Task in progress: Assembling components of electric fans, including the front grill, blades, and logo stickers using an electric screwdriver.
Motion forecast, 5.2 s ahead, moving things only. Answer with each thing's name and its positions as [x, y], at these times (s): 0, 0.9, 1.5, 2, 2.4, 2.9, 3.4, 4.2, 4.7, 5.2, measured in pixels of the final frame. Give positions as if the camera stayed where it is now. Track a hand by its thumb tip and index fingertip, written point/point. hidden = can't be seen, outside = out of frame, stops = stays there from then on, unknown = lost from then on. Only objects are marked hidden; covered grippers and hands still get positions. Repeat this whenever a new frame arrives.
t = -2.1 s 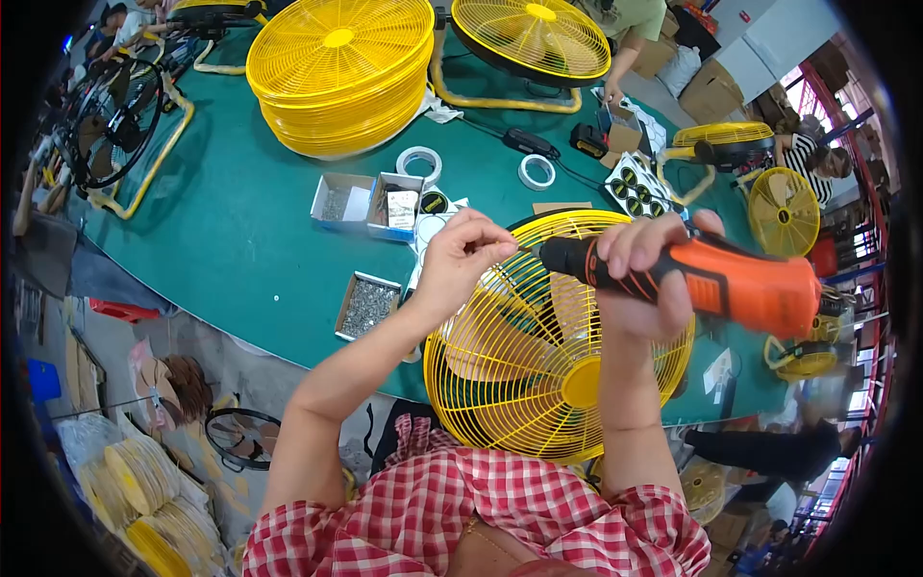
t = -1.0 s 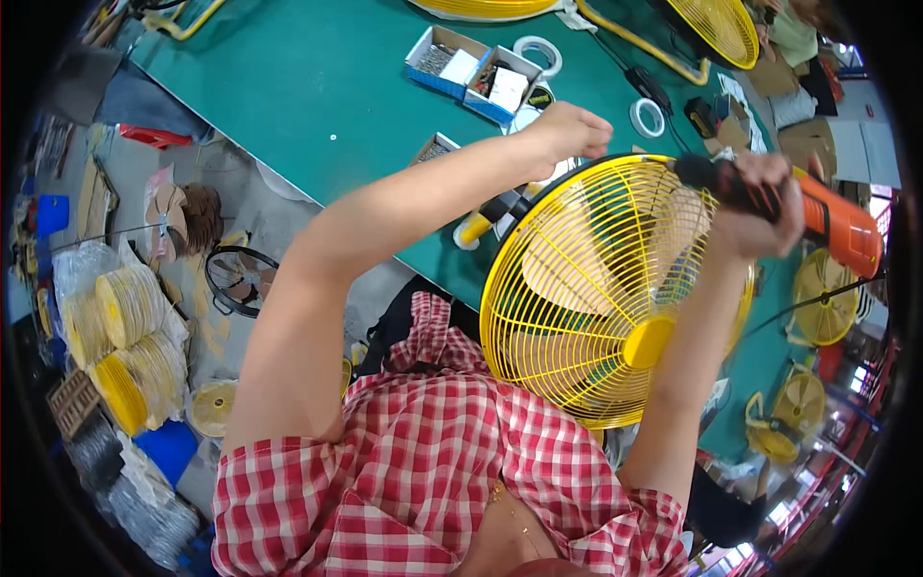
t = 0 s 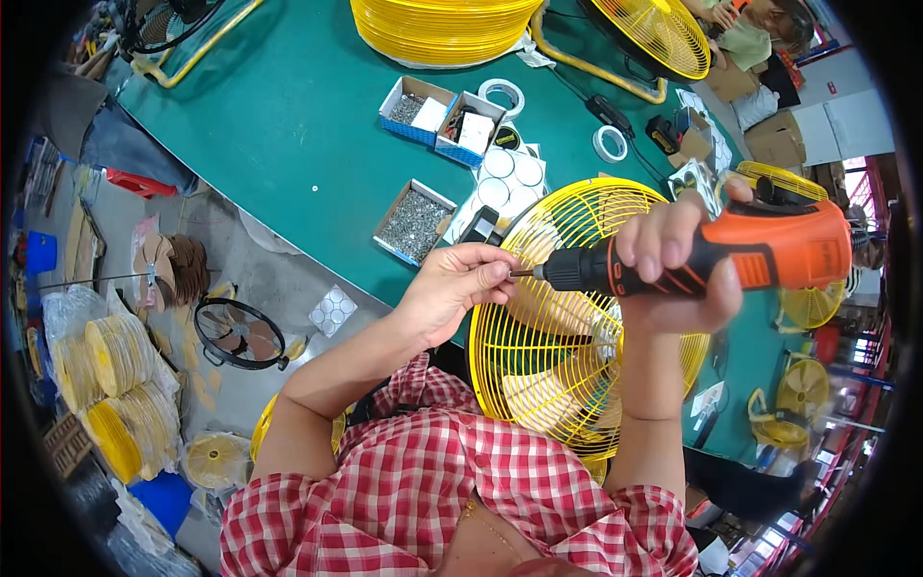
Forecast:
orange electric screwdriver: [707, 257] [679, 237] [649, 234] [619, 306] [645, 276] [632, 296] [550, 271] [511, 278] [504, 324] [603, 334]
yellow floor fan: [588, 320] [588, 320] [588, 320] [588, 320] [588, 320] [588, 320] [588, 320] [588, 320] [514, 265] [541, 277]
small metal screw: [515, 273] [505, 255] hidden hidden hidden hidden hidden hidden hidden hidden
small metal screw: hidden hidden hidden hidden hidden [466, 322] [436, 300] hidden hidden hidden
left hand: [499, 263]/[513, 258] [494, 264]/[501, 250] [492, 275]/[507, 248] [424, 285]/[437, 285] [449, 308]/[461, 305] [454, 325]/[464, 317] [425, 310]/[429, 300] [427, 323]/[403, 283] [467, 337]/[447, 305] [389, 262]/[392, 254]
right hand: [741, 271]/[736, 166] [644, 254]/[659, 157] [566, 251]/[595, 175] [517, 287]/[539, 232] [618, 299]/[627, 193] [628, 323]/[624, 209] [487, 303]/[488, 231] [445, 306]/[454, 239] [439, 339]/[455, 291] [592, 365]/[631, 274]

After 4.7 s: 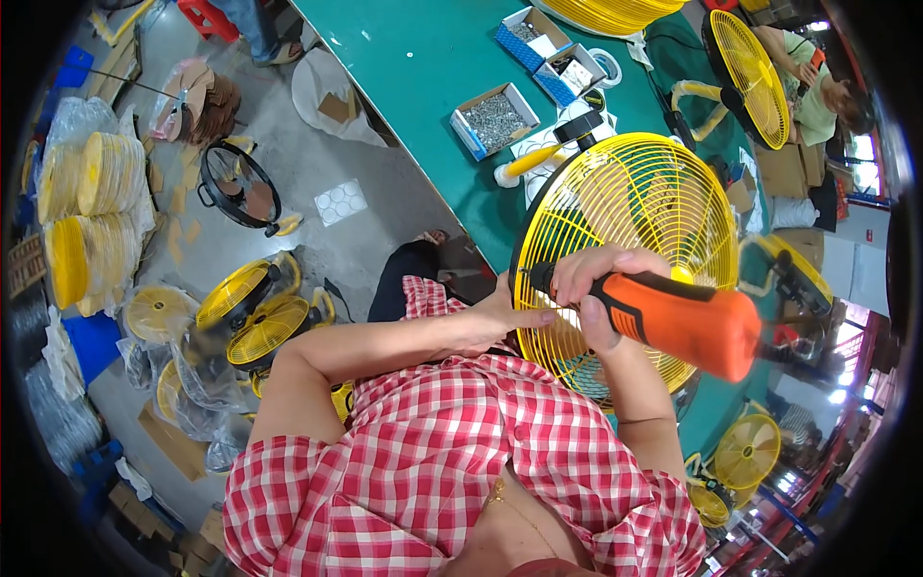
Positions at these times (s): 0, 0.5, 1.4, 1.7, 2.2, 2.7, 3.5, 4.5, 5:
orange electric screwdriver: [660, 314] [739, 359] [702, 564] [744, 509] [790, 446] [729, 491] [718, 462] [737, 419] [769, 471]
yellow floor fan: [623, 264] [641, 181] stops
small metal screw: hidden hidden hidden hidden [608, 274] [627, 374] [632, 345] hidden hidden
left hand: [554, 314]/[533, 274] [492, 205]/[496, 199] [510, 108]/[518, 108] [496, 98]/[502, 105] [602, 266]/[618, 271] [622, 364]/[627, 368] [632, 340]/[638, 352] [618, 324]/[620, 315] [658, 329]/[656, 338]
right hand: [581, 304]/[625, 260] [722, 385]/[776, 316] outside/[732, 569] [744, 519]/[772, 491] [808, 435]/[808, 429] [717, 513]/[758, 479] [684, 478]/[737, 455] [696, 377]/[741, 366] [765, 475]/[802, 454]

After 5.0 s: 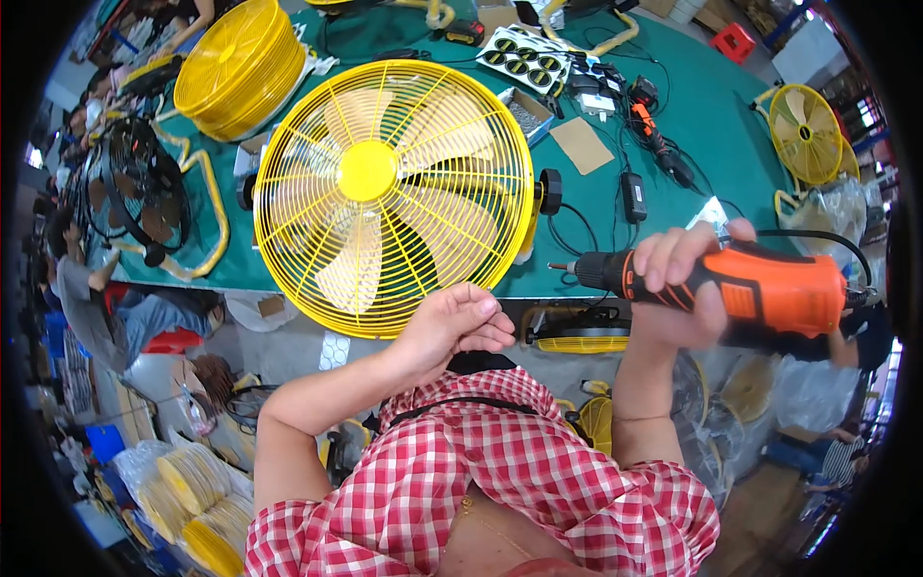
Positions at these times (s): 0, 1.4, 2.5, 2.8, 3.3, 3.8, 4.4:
orange electric screwdriver: [714, 281] [732, 187] [686, 155] [757, 178] [809, 193] [779, 141] [637, 7]
small metal screw: hidden hidden hidden hidden [537, 162] [541, 135] hidden
left hand: [485, 303]/[499, 305] [558, 174]/[568, 172] [582, 87]/[593, 89] [546, 103]/[560, 101] [526, 153]/[542, 156] [527, 136]/[540, 127] [483, 71]/[521, 80]
right hand: [711, 294]/[739, 211] [706, 179]/[737, 135] [614, 135]/[644, 107] [714, 155]/[731, 124] [817, 218]/[829, 123] [803, 153]/[793, 85] [575, 6]/outside

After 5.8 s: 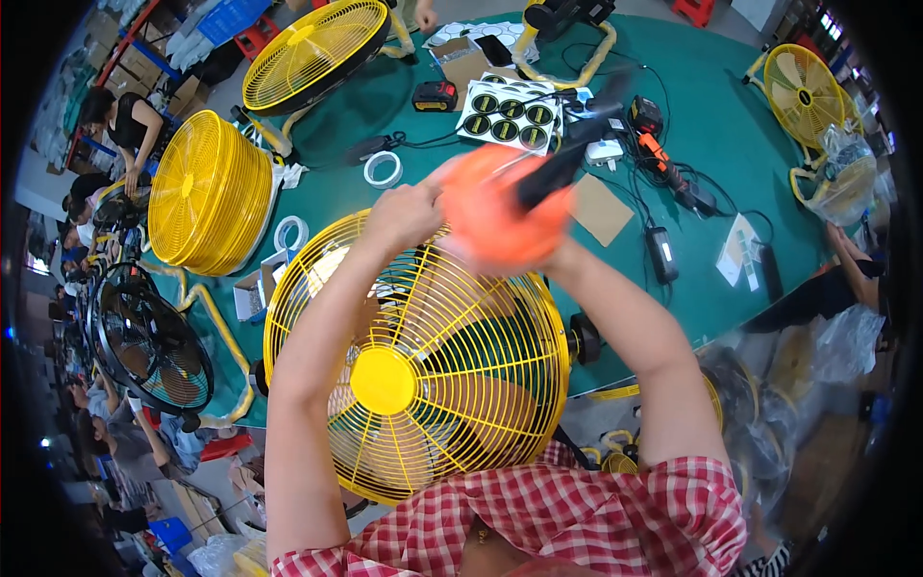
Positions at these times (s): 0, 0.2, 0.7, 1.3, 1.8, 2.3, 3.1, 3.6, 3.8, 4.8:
orange electric screwdriver: [502, 205] [603, 127] [584, 234] hidden hidden hidden hidden hidden hidden hidden
yellow floor fan: [415, 356] [412, 356] [419, 344] [431, 340] [454, 321] [486, 327] [479, 336] [478, 335] [478, 336] [408, 356]
sheet of round logo stickers: hidden hidden hidden [295, 287] [295, 287] [295, 287] [295, 287] [328, 284] [332, 285] [208, 297]
empty white sticker backing sheet: hidden hidden hidden [308, 313] [308, 313] [375, 298] [343, 329] stops
left hand: [450, 203]/[446, 181] [393, 208]/[399, 185] [327, 442]/[294, 435] [404, 436]/[352, 435] [324, 408]/[309, 393] [401, 314]/[399, 296] [368, 244]/[364, 236] [365, 277]/[370, 254] [365, 271]/[370, 257] [212, 293]/[214, 286]
right hand: [462, 229]/[461, 165] [572, 148]/[589, 128] [555, 206]/[555, 197] [508, 264]/[508, 205] [555, 256]/[564, 196] [573, 262]/[590, 205] [552, 285]/[586, 216] [547, 285]/[577, 218] [547, 285]/[578, 218] [343, 299]/[324, 255]

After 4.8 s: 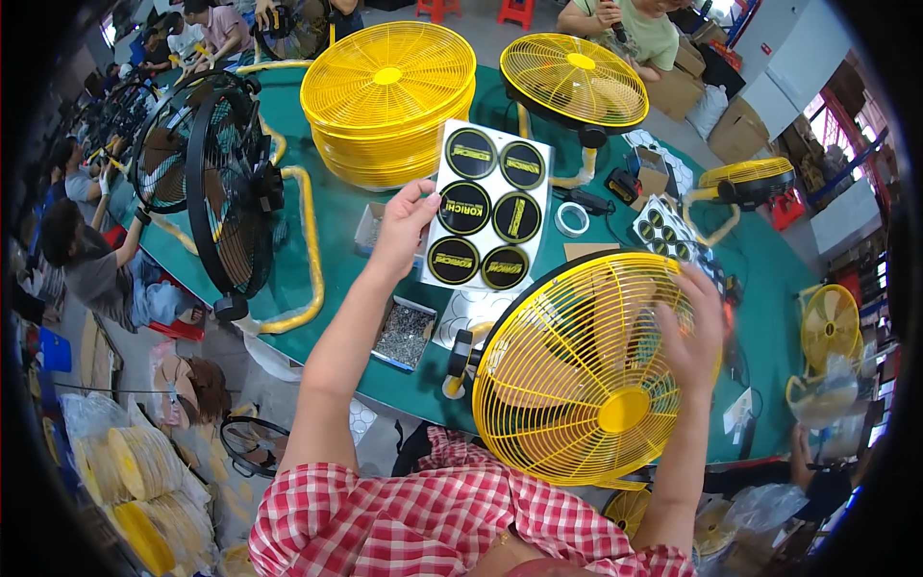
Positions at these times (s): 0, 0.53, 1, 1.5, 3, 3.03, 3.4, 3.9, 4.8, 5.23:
sheet of round logo stickers: [486, 208] [437, 237] [440, 263] [472, 279] [493, 215] [498, 233] [513, 281] stops
round black logo sticker: [453, 261] [494, 292] [481, 307] [489, 314] [589, 370] [601, 374] [637, 384] [606, 430] [588, 438] [603, 400]
left hand: [438, 198]/[443, 194] [362, 244]/[356, 234] [446, 282]/[452, 263] [454, 287]/[465, 270] [483, 229]/[479, 222] [487, 234]/[483, 227] [469, 253]/[458, 239] [581, 429]/[578, 421] [570, 438]/[565, 436] [586, 401]/[581, 397]
right hand: [665, 309]/[684, 276] [549, 221]/[561, 185] [524, 256]/[551, 214] [497, 314]/[483, 298] [597, 384]/[614, 385] [612, 387]/[629, 388] [652, 387]/[667, 361] [625, 435]/[641, 406] [605, 445]/[604, 442] [620, 407]/[619, 407]

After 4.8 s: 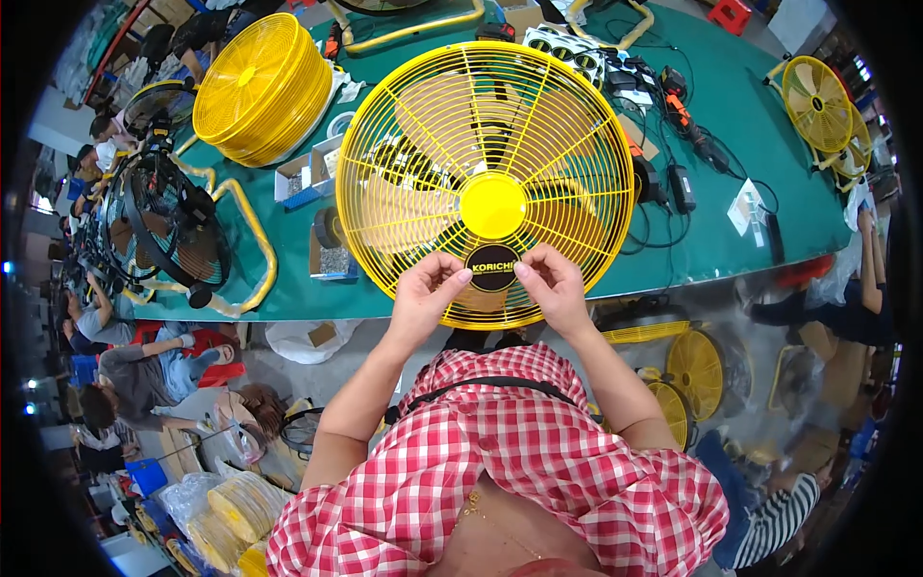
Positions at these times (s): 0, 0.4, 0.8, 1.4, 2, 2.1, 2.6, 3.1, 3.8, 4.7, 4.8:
yellow floor fan: [485, 185] [485, 185] [485, 185] [485, 185] [485, 185] [483, 181] [488, 213] [475, 239] [548, 81] [541, 52] [541, 51]
round black logo sticker: [493, 267] [495, 219] [493, 213] [490, 214] [492, 211] [492, 211] hidden hidden hidden hidden hidden
black and red battery pack: hidden hidden hidden hidden hidden hidden hidden [507, 147] [510, 137] [494, 74] [493, 75]
left hand: [465, 272]/[463, 272] [470, 226]/[469, 226] [468, 220]/[467, 223] [468, 220]/[464, 223] [461, 221]/[447, 223] [509, 289]/[498, 283] [501, 281]/[498, 281] [510, 287]/[499, 275] [497, 83]/[463, 67] [514, 62]/[457, 71] [513, 61]/[458, 71]
right hand: [520, 268]/[522, 267] [518, 219]/[523, 221] [518, 210]/[520, 214] [515, 214]/[521, 217] [530, 191]/[553, 215] [572, 156]/[584, 179] [664, 95]/[652, 93] [435, 166]/[428, 174] [480, 189]/[473, 156] [466, 124]/[444, 126] [467, 124]/[445, 126]

